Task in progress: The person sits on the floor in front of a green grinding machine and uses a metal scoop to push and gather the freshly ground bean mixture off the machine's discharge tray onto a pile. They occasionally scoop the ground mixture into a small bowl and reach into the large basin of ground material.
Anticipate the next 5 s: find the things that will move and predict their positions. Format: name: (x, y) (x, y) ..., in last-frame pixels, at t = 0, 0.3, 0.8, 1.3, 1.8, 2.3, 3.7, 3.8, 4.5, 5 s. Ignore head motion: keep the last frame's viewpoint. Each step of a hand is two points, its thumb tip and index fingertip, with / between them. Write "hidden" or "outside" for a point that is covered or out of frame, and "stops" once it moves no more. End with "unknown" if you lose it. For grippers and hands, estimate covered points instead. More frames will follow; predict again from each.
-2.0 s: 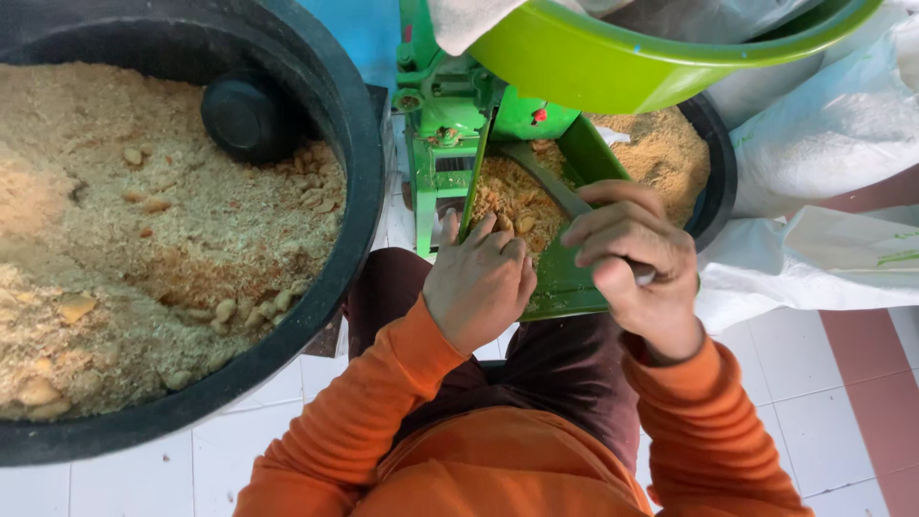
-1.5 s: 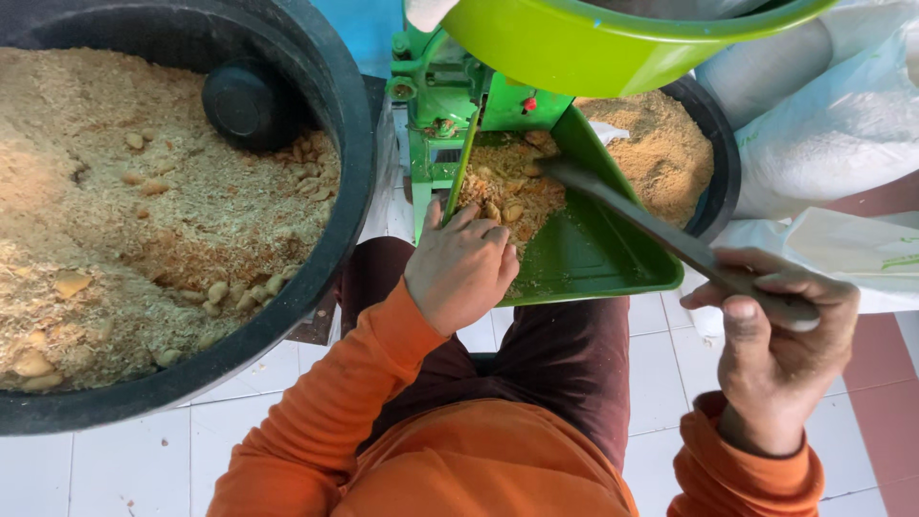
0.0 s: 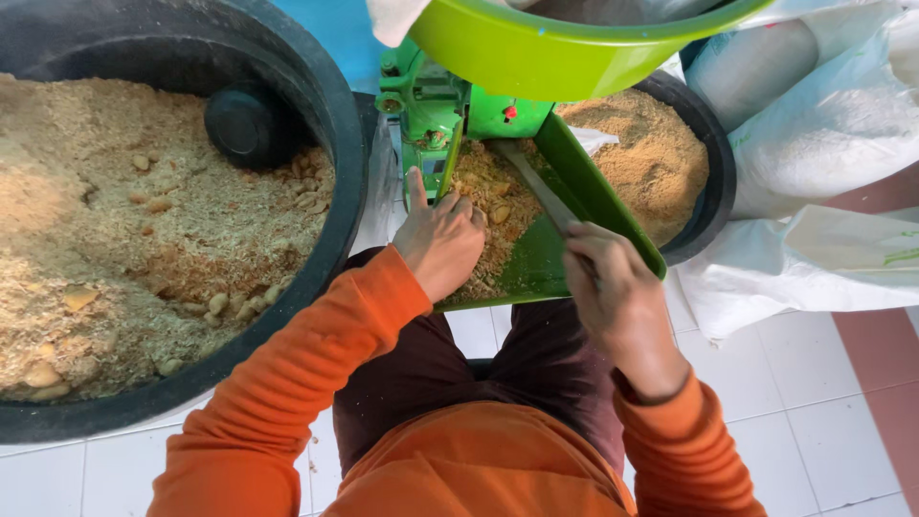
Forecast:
long wooden spatula: (550, 203) (601, 210) (558, 210) (534, 216) (650, 234) (616, 227) (679, 266) (683, 264) (655, 311) (603, 345)
left hand: (463, 238)/(467, 219) (467, 221)/(476, 190) (454, 270)/(461, 245) (431, 269)/(437, 267) (463, 219)/(467, 209) (437, 277)/(434, 274) (568, 278)/(592, 224) (576, 273)/(583, 231) (438, 232)/(449, 210) (438, 235)/(451, 214)
right hand: (572, 257)/(582, 245) (640, 253)/(658, 243) (594, 258)/(608, 246) (553, 267)/(568, 260) (744, 324)/(769, 328) (661, 271)/(690, 270) (827, 346)/(805, 337) (833, 331)/(813, 323) (781, 348)/(808, 333) (663, 380)/(714, 369)

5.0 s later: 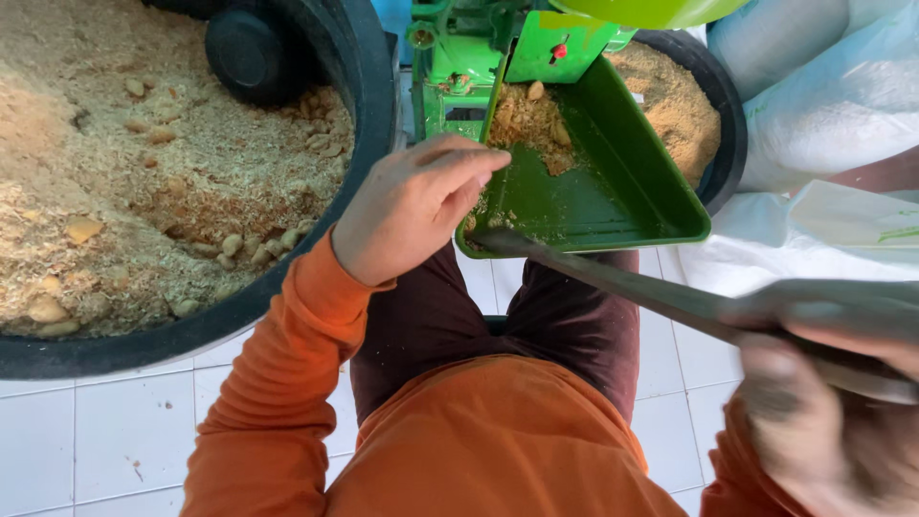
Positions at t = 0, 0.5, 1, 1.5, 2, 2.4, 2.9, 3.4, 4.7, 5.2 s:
long wooden spatula: (661, 296) (588, 226) (657, 216) (648, 168) (643, 166) (638, 171) (646, 176) (645, 185) (608, 167) (589, 179)
left hand: (481, 180)/(500, 157) (573, 279)/(591, 218) (673, 271)/(702, 227) (655, 221)/(675, 188) (513, 131)/(514, 116) (510, 128)/(511, 124) (494, 132)/(497, 116) (491, 140)/(495, 122) (494, 144)/(499, 135) (501, 171)/(526, 141)
right hand: (724, 330)/(783, 320) (614, 296)/(653, 289) (732, 277)/(766, 276) (736, 242)/(753, 239) (699, 219)/(727, 221) (661, 215)/(689, 215) (697, 235)/(725, 233) (732, 258)/(753, 260) (628, 224)/(658, 225) (606, 227)/(637, 227)

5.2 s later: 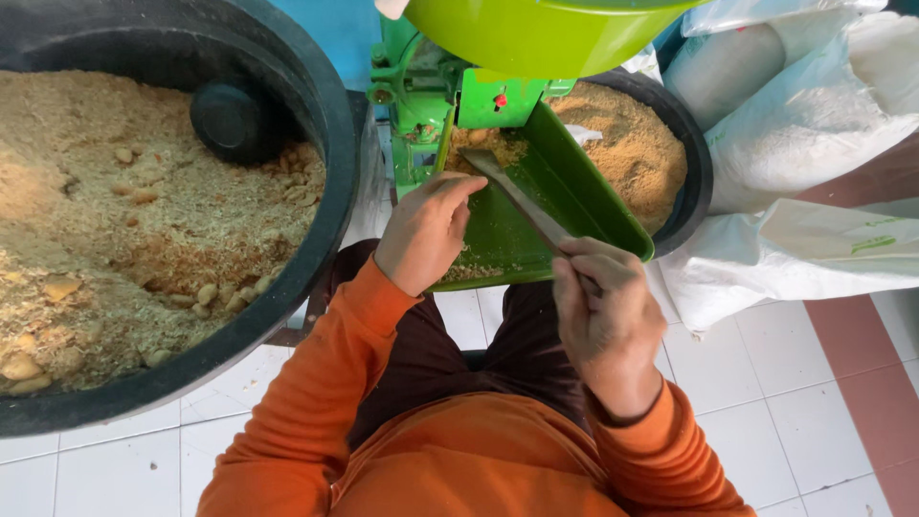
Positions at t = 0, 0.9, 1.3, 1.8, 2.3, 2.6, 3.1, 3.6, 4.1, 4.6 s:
long wooden spatula: (531, 210) (378, 199) (389, 201) (283, 180) (540, 143) (630, 171) (758, 190) (637, 214) (616, 205) (590, 192)
left hand: (460, 208)/(480, 179) (401, 207)/(414, 179) (400, 211)/(414, 180) (330, 203)/(349, 178) (548, 165)/(537, 138) (481, 232)/(479, 233) (527, 267)/(557, 221) (471, 189)/(459, 153) (468, 194)/(465, 184) (470, 221)/(466, 221)
right hand: (554, 253)/(579, 250) (499, 272)/(455, 281) (485, 261)/(452, 246) (510, 265)/(478, 262) (509, 213)/(506, 169) (569, 179)/(585, 166) (782, 189)/(787, 194) (648, 231)/(659, 221) (643, 241)/(715, 240) (620, 229)/(672, 233)

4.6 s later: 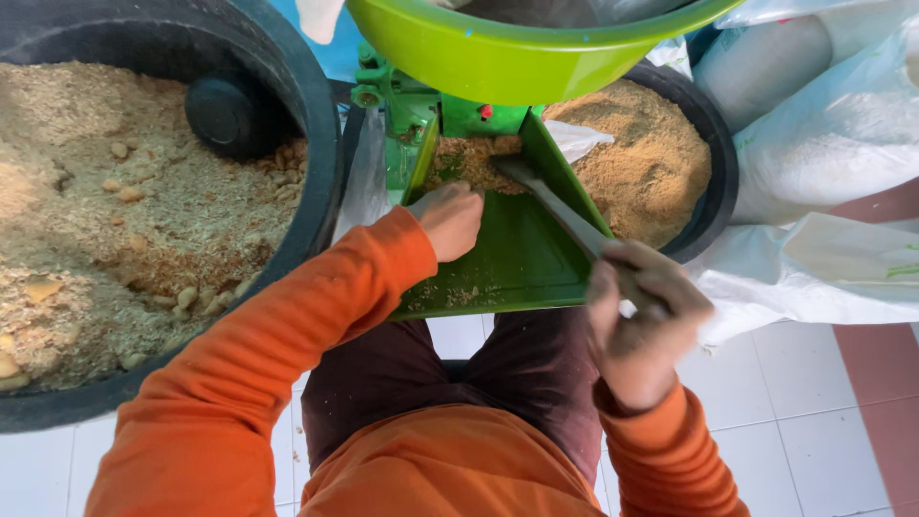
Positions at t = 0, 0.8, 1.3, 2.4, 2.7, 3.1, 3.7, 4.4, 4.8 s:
long wooden spatula: (572, 220) (589, 248) (598, 229) (615, 271) (543, 214) (566, 222) (514, 207) (565, 238) (595, 256)
left hand: (465, 227)/(461, 226) (482, 182)/(478, 181) (481, 175)/(486, 176) (460, 265)/(458, 266) (451, 257)/(490, 253) (475, 182)/(475, 183) (464, 263)/(485, 242) (472, 262)/(476, 261) (482, 271)/(481, 257)
right hand: (601, 261)/(655, 272) (621, 301)/(673, 308) (642, 286)/(683, 297) (661, 319)/(707, 336) (561, 269)/(588, 268) (599, 267)/(633, 267) (538, 261)/(558, 256) (609, 288)/(640, 295) (661, 310)/(696, 322)

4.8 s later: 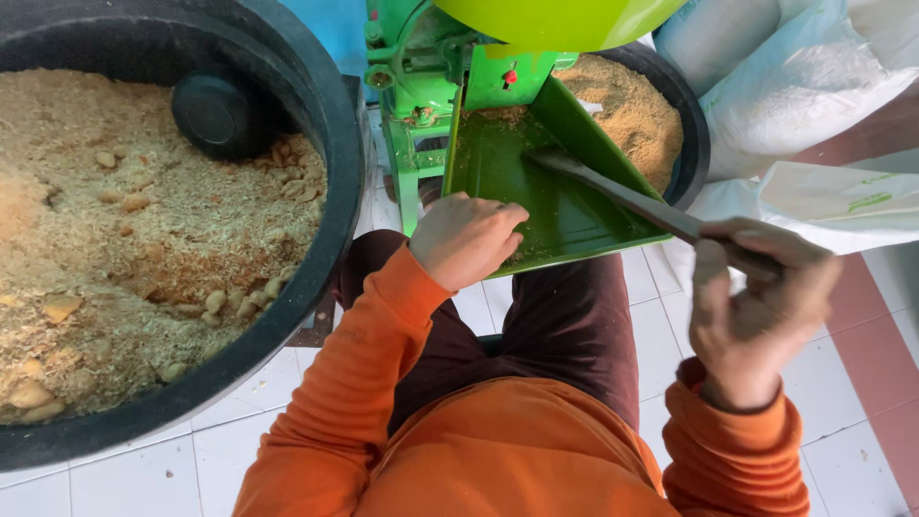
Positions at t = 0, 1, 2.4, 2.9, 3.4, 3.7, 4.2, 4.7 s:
long wooden spatula: (639, 203) (615, 182) (577, 157) (570, 168) (566, 155) (561, 172) (611, 182) (555, 149)
right hand: (711, 242)/(748, 248) (667, 212)/(694, 220) (603, 197)/(623, 191) (611, 212)/(629, 208) (590, 193)/(605, 188) (608, 211)/(625, 207) (662, 222)/(681, 229) (576, 190)/(586, 179)

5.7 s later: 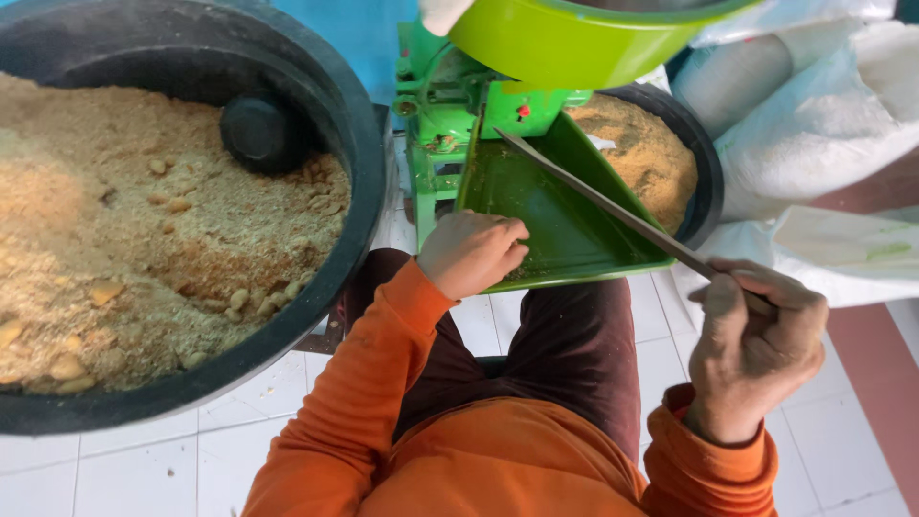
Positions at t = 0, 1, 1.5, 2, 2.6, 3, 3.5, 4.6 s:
long wooden spatula: (625, 215) (542, 151) (582, 178) (580, 178) (498, 136) stops
small black bowl: (266, 134) (263, 127) (266, 139) (261, 140) (308, 169) (310, 176) (313, 190) (277, 174)
left hand: (522, 250)/(518, 243) (302, 122)/(288, 99) (309, 121)/(254, 83) (288, 126)/(258, 80) (343, 183)/(344, 151) (328, 191)/(345, 154) (318, 183)/(328, 151) (197, 119)/(228, 137)
right hand: (729, 281)/(746, 284) (692, 200)/(697, 192) (709, 236)/(710, 218) (726, 242)/(726, 226) (678, 206)/(709, 186) (397, 249)/(405, 208) (324, 188)/(286, 201) (330, 119)/(321, 140)

